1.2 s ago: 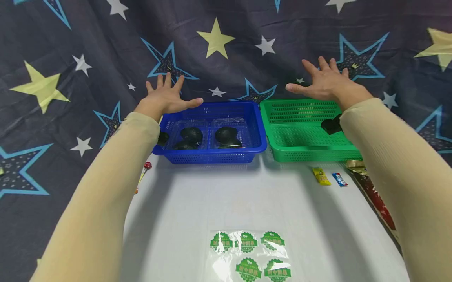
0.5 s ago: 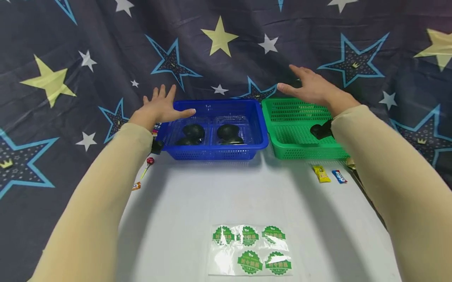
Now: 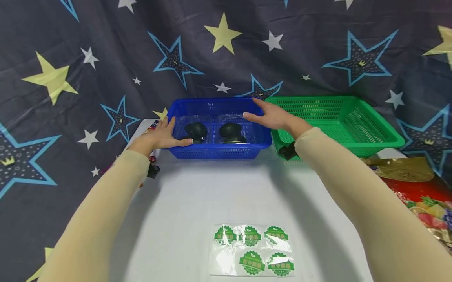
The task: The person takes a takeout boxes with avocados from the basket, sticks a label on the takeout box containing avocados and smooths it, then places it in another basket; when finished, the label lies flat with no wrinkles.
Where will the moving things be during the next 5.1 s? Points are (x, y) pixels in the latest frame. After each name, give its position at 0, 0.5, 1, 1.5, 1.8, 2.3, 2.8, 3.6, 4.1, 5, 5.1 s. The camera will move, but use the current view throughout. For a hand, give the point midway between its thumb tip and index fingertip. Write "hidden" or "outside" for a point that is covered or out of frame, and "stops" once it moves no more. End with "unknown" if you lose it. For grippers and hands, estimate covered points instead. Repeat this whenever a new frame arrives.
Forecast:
clear plastic takeout box with avocados: (232, 131) (232, 131) (230, 130) (231, 128) (235, 123) (252, 107) (258, 161) (248, 185) stops
right hand: (256, 105) (242, 121) (245, 129) (240, 119) (241, 112) (269, 95) (286, 153) (272, 180) stops

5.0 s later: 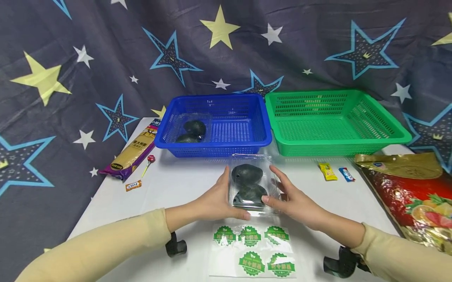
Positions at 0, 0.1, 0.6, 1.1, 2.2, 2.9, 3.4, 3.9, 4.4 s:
left hand: (245, 188) (244, 188) (244, 187) (241, 181) (231, 180) (232, 180) (238, 236) (263, 281) (262, 280)
right hand: (274, 181) (274, 180) (266, 158) (279, 166) (282, 171) (282, 171) (285, 213) (253, 227) (229, 225)

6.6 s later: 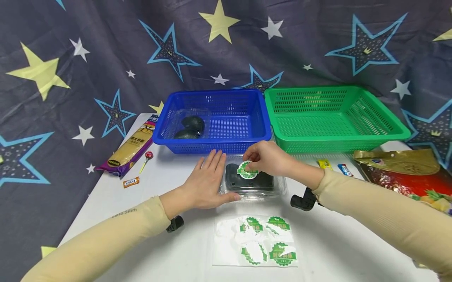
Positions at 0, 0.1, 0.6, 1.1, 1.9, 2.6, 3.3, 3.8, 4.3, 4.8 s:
right hand: (250, 167) (250, 167) (250, 168) (258, 184) (244, 182) (261, 189) (262, 190) unknown

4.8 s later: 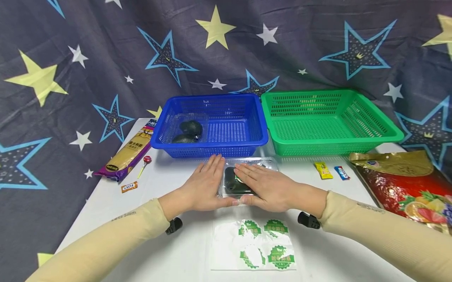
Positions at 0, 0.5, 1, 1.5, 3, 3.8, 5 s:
right hand: (244, 185) (258, 187) (260, 196) (246, 193) (256, 192) (249, 195) (252, 185)

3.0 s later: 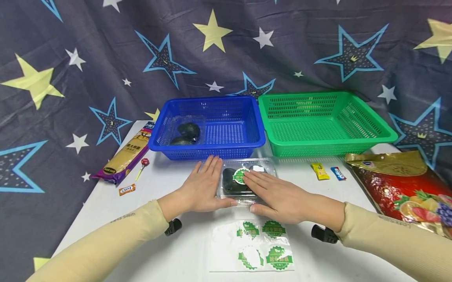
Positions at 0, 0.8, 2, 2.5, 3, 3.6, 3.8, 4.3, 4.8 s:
right hand: (253, 193) (247, 196) (250, 186) (255, 196) (243, 189) (233, 184) (237, 187) (256, 194) (249, 188)

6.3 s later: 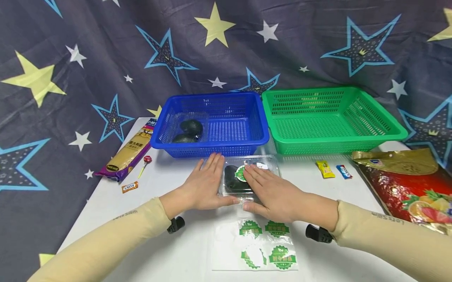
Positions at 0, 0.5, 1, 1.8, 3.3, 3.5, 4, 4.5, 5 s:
round green and white sticker label: (242, 174) (242, 174) (242, 174) hidden (249, 175) (249, 176) (250, 175) (253, 180) (254, 179)
right hand: (249, 188) (247, 192) (266, 195) (243, 184) (285, 173) (288, 177) (284, 177) (286, 171) (292, 172)

